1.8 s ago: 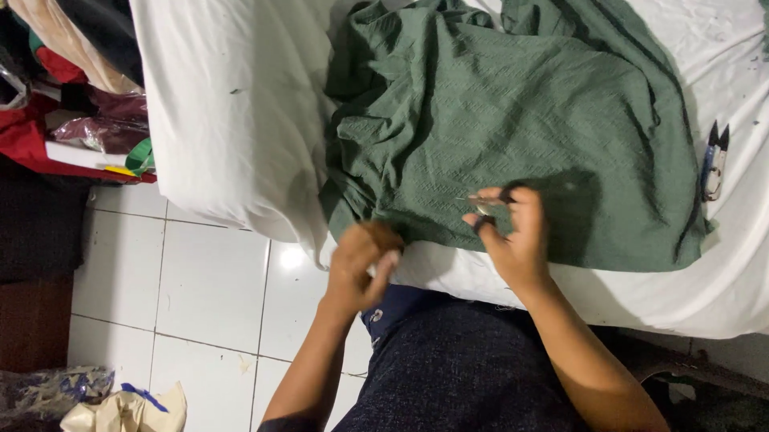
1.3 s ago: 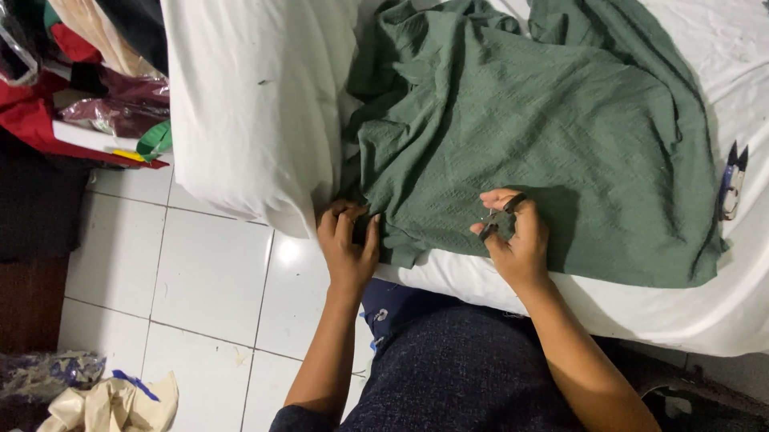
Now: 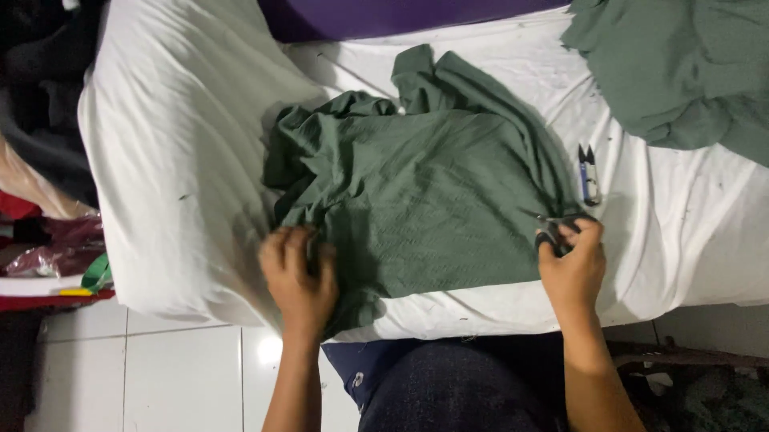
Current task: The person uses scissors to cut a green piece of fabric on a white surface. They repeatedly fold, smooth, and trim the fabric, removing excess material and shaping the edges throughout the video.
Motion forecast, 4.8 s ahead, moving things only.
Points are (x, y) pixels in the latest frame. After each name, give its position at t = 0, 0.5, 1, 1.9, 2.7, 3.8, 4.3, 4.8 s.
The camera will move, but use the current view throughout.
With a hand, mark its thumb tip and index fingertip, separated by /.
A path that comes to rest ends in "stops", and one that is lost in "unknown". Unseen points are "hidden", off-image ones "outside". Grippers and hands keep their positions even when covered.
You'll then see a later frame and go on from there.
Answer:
green fabric garment: (421, 198) (418, 191) (455, 176) (426, 181) (421, 176) (424, 176) (419, 167) (423, 169)
black-handled scissors: (555, 227) (557, 204) (711, 136) (568, 273) (556, 191) (549, 245) (549, 239) (553, 271)
left hand: (322, 245)/(311, 231) (323, 270)/(315, 261) (272, 162)/(265, 129) (285, 234)/(266, 222) (426, 264)/(413, 229) (430, 290)/(426, 259) (392, 243)/(393, 238) (393, 244)/(391, 247)
right hand: (544, 237)/(573, 225) (539, 223)/(559, 206) (658, 138)/(686, 140) (546, 278)/(569, 277) (548, 202)/(568, 186) (541, 265)/(562, 245) (534, 256)/(556, 244) (524, 278)/(551, 264)

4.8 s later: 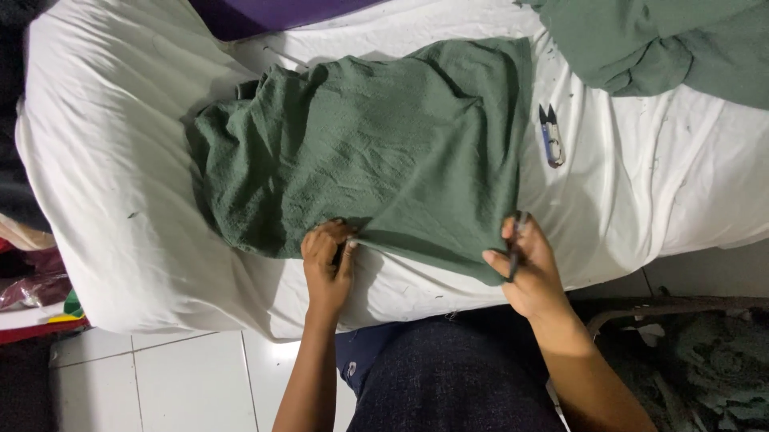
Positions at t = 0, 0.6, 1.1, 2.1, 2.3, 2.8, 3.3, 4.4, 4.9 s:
green fabric garment: (373, 156) (371, 164) (351, 171) (343, 164) (348, 161) (333, 152) stops
black-handled scissors: (515, 242) (543, 254) (524, 155) (432, 252) (469, 223) (450, 226) (478, 206) (493, 217) (458, 170)
left hand: (354, 236)/(352, 239) (352, 261)/(358, 257) (306, 273)/(285, 255) (358, 275)/(340, 256) (374, 260)/(376, 256) (336, 223)/(346, 241) (329, 225)/(340, 240) (320, 221)/(333, 239) (328, 227)/(337, 238)
right hand: (488, 253)/(513, 236) (505, 268)/(535, 249) (502, 169)/(539, 155) (425, 255)/(434, 240) (444, 225)/(460, 213) (427, 232)/(449, 206) (444, 200)/(469, 186) (474, 245)/(480, 223) (449, 178)/(465, 160)

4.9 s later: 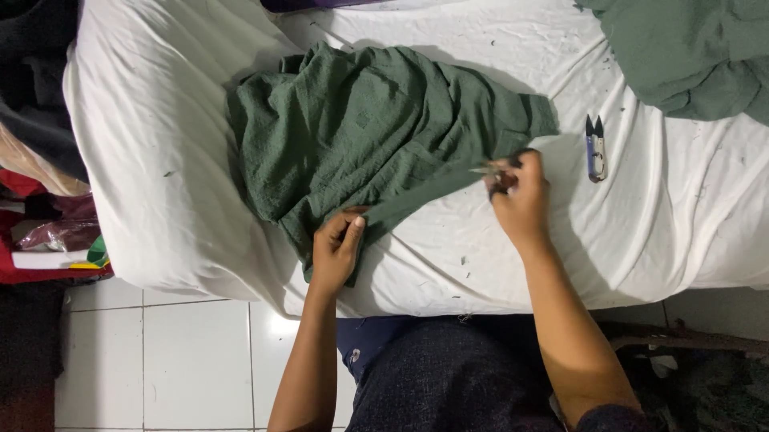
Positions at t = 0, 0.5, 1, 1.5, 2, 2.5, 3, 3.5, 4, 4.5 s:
green fabric garment: (373, 134) (388, 170) (381, 167) (484, 227) outside (450, 147) (448, 159) (446, 146) (450, 138) (448, 145)
black-handled scissors: (499, 172) (575, 216) (525, 127) (745, 221) (694, 213) (652, 207) (558, 247) (646, 199) (568, 225) (589, 247)
left hand: (361, 212)/(369, 223) (349, 260)/(325, 253) (297, 229)/(289, 209) (349, 196)/(356, 177) outside/(227, 3) (284, 197)/(274, 172) (310, 252)/(307, 229) (285, 209)/(279, 203) (331, 233)/(324, 202) (271, 240)/(285, 230)
right hand: (487, 179)/(507, 162) (547, 204)/(584, 200) (502, 133)/(526, 124) (722, 214)/(747, 181) outside (605, 209)/(637, 207) (546, 254)/(578, 239) (622, 205)/(669, 200) (547, 239)/(576, 210) (578, 259)/(595, 241)

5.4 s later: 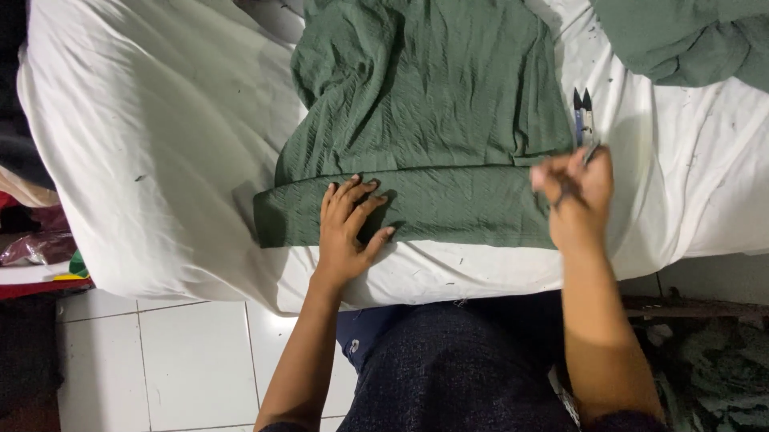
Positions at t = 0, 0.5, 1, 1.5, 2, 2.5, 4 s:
black-handled scissors: (574, 178) (494, 235) (509, 188) (469, 221) (517, 251) (436, 204) (529, 245)
left hand: (396, 228)/(387, 198) (395, 212)/(389, 213) (405, 211)/(398, 195) (402, 198)/(399, 192) (402, 202)/(397, 192) (410, 207)/(404, 193) (406, 209)/(402, 191)
right hand: (530, 174)/(566, 166) (493, 233)/(502, 221) (506, 191)/(521, 182) (468, 203)/(471, 201) (493, 254)/(509, 242) (440, 206)/(448, 197) (522, 232)/(539, 229)

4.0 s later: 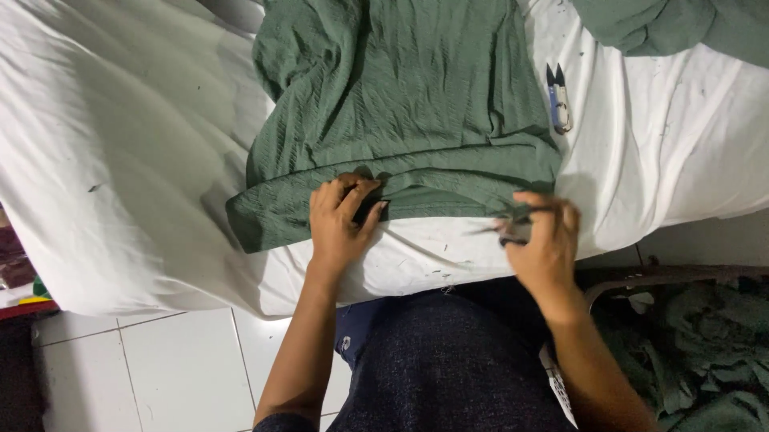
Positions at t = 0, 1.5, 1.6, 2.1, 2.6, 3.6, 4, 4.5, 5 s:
green fabric garment: (396, 114) (407, 118) (404, 128) (411, 137) (412, 131) (397, 137) (404, 131) (399, 133) (384, 135)
black-handled scissors: (509, 226) (679, 152) (639, 158) (605, 173) (529, 186) (504, 167) (366, 213) (413, 203) (418, 193)
left hand: (382, 201)/(377, 182) (203, 239)/(202, 205) (231, 261)/(242, 224) (257, 258)/(249, 248) (272, 250)/(257, 236) (245, 225)/(251, 214) (264, 235)/(241, 210) (264, 238)/(228, 220) (281, 234)/(264, 222)
right hand: (501, 213)/(518, 209) (649, 152)/(637, 140) (622, 165)/(642, 147) (601, 181)/(619, 164) (508, 197)/(529, 177) (500, 166)/(507, 156) (368, 211)/(372, 201) (403, 209)/(410, 195) (390, 189)/(413, 180)

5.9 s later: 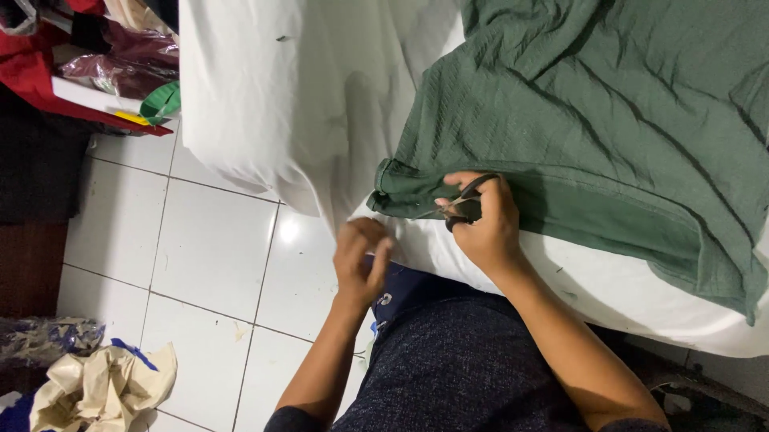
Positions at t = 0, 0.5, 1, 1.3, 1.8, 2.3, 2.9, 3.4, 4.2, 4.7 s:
green fabric garment: (589, 132) (593, 142) (608, 146) (609, 142) (603, 139) (604, 133) (598, 139) (614, 143) (612, 146) (606, 147)
black-handled scissors: (457, 205) (511, 163) (463, 239) (464, 232) (607, 260) (666, 259) (528, 189) (577, 286) (695, 300) outside
left hand: (391, 239)/(385, 238) (390, 190)/(394, 181) (408, 200)/(405, 175) (413, 201)/(409, 177) (360, 177)/(364, 163) (358, 166)/(358, 146) (462, 202)/(477, 184) (480, 199)/(487, 182) (493, 258)/(481, 246) (445, 200)/(442, 199)
right hand: (440, 194)/(457, 188) (500, 164)/(517, 153) (447, 216)/(466, 214) (450, 214)/(459, 224) (600, 254)/(620, 252) (649, 251)/(684, 246) (524, 192)/(553, 186) (558, 277)/(582, 268) (677, 274)/(735, 295) (758, 286)/outside

